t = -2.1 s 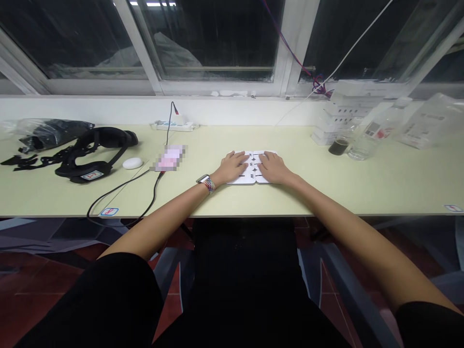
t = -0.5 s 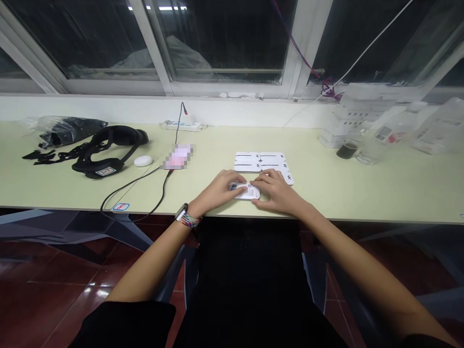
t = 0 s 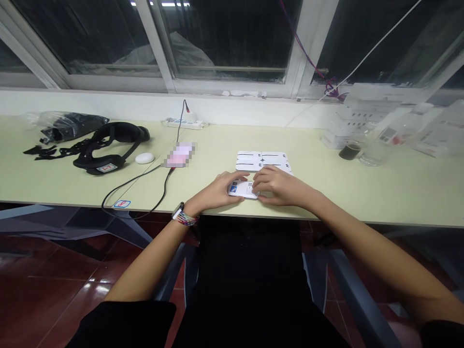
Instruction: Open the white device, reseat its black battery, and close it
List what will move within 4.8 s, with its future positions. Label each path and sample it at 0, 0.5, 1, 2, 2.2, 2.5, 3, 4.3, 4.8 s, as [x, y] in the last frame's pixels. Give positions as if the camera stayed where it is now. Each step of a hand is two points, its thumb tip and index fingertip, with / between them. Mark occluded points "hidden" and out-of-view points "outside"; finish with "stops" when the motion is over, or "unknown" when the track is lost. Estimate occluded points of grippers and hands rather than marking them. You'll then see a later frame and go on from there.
white back cover with blue sticker: [244, 189] [241, 190] [242, 191] [272, 169] [277, 173] [280, 174] [278, 176] [272, 177] [272, 177]
left hand: [243, 198]/[251, 177] [242, 199]/[250, 176] [244, 199]/[250, 179] [247, 200]/[248, 169] [248, 200]/[250, 171] [248, 200]/[250, 172] [240, 201]/[243, 172] [237, 199]/[239, 174] [238, 201]/[238, 176]
right hand: [260, 194]/[255, 198] [258, 191]/[256, 198] [259, 197]/[254, 196] [282, 168]/[278, 164] [289, 173]/[284, 169] [293, 175]/[287, 165] [290, 171]/[291, 163] [235, 196]/[241, 191] [235, 195]/[241, 190]

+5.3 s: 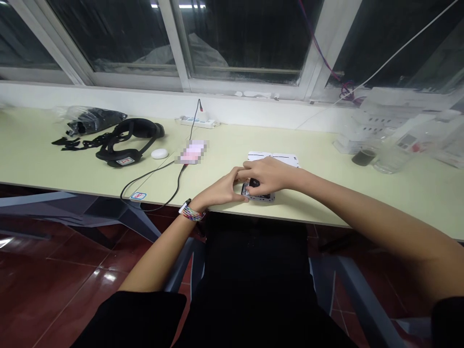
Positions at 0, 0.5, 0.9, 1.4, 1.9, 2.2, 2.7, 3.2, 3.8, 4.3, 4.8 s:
white back cover with blue sticker: [289, 177] [289, 177] [289, 177] [289, 177] [289, 177] [289, 177] [289, 177] [289, 177] [289, 177] [291, 176] [261, 189]
black battery: [255, 183] [280, 188] [283, 191] [284, 192] [284, 192] [284, 192] [282, 191] [265, 182] [255, 188] [258, 189] hidden
right hand: [249, 190]/[249, 186] [289, 193]/[287, 179] [292, 198]/[292, 184] [293, 199]/[292, 184] [293, 199]/[291, 184] [293, 199]/[291, 184] [292, 197]/[291, 184] [262, 186]/[261, 164] [256, 194]/[252, 195] [291, 184]/[283, 182] [255, 188]/[251, 184]

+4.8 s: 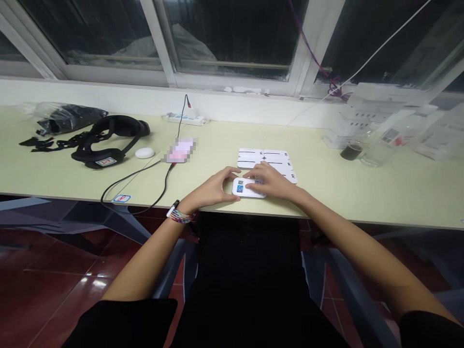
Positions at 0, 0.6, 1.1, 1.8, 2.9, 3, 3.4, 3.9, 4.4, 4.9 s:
white pocket device: [249, 190] [248, 190] [248, 190] [249, 191] [249, 191] [249, 191] [248, 191] [249, 163] [251, 148] [252, 150]
left hand: [240, 199]/[243, 176] [239, 198]/[240, 183] [240, 193]/[240, 184] [239, 192]/[239, 185] [243, 194]/[253, 189] [242, 197]/[252, 190] [241, 199]/[246, 196] [241, 173]/[247, 159] [246, 146]/[249, 146] [247, 151]/[251, 147]
right hand: [245, 186]/[241, 182] [259, 195]/[252, 187] [258, 192]/[252, 189] [260, 193]/[254, 189] [262, 194]/[257, 194] [262, 195]/[255, 192] [261, 198]/[252, 193] [257, 173]/[253, 165] [256, 147]/[253, 145] [262, 149]/[256, 147]

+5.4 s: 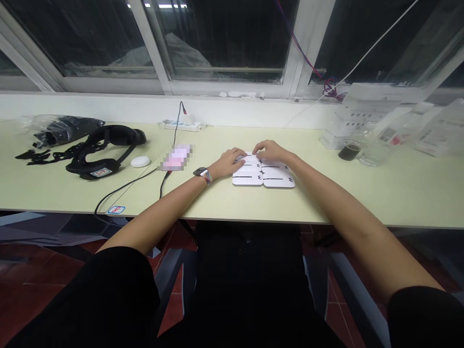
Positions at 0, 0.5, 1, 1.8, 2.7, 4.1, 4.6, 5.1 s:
white pocket device: [247, 179] [247, 180] [248, 192] [245, 193] [245, 196] [250, 197] [249, 198] [247, 195]
white back cover with blue sticker: hidden hidden hidden [244, 193] [244, 196] [249, 196] [250, 184] [281, 165]
left hand: [244, 161]/[248, 156] [243, 159]/[247, 155] [246, 202]/[252, 195] [241, 186]/[244, 189] [244, 208]/[256, 181] [247, 209]/[260, 182] [247, 207]/[261, 179] [246, 208]/[250, 173]
right hand: [259, 157]/[253, 156] [261, 155]/[254, 155] [258, 202]/[246, 194] [259, 200]/[247, 191] [261, 198]/[256, 204] [263, 204]/[256, 202] [265, 185]/[255, 189] [292, 168]/[290, 160]

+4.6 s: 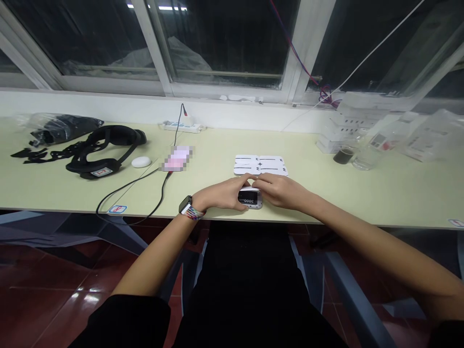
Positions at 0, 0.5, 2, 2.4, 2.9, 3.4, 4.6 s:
white back cover with blue sticker: [251, 185] [279, 168] [274, 168] stops
black battery: [248, 197] [245, 194] [246, 197] [252, 188] [270, 191] [271, 193] [265, 192]
left hand: [247, 208]/[260, 180] [246, 208]/[250, 174] [237, 204]/[236, 172] stops
right hand: [265, 187]/[255, 190] [290, 171]/[287, 163] [238, 191]/[241, 190] [248, 191]/[250, 185] [276, 197]/[277, 181] [277, 199]/[278, 185] [272, 196]/[271, 176]

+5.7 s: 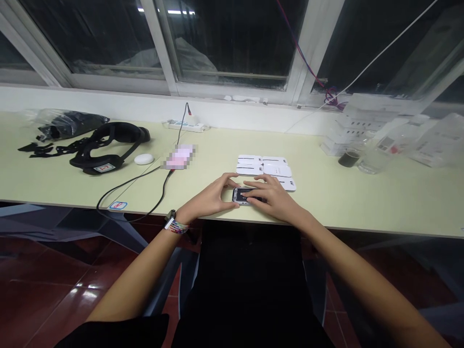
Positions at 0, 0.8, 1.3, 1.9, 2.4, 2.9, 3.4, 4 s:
white back cover with blue sticker: [277, 169] [274, 172] [247, 192] [247, 195] [247, 197] [248, 195] [246, 192] hidden
left hand: [240, 205]/[241, 176] [239, 205]/[242, 180] [239, 206]/[242, 183] [241, 205]/[246, 189] [238, 201]/[246, 188] [239, 201]/[245, 190] [238, 201]/[242, 183] [243, 202]/[244, 204]
right hand: [247, 203]/[241, 200] [281, 170]/[277, 177] [251, 182]/[250, 188] [252, 183]/[247, 183] [262, 200]/[258, 196] [259, 204]/[260, 199] [260, 203]/[259, 189] [260, 206]/[269, 210]

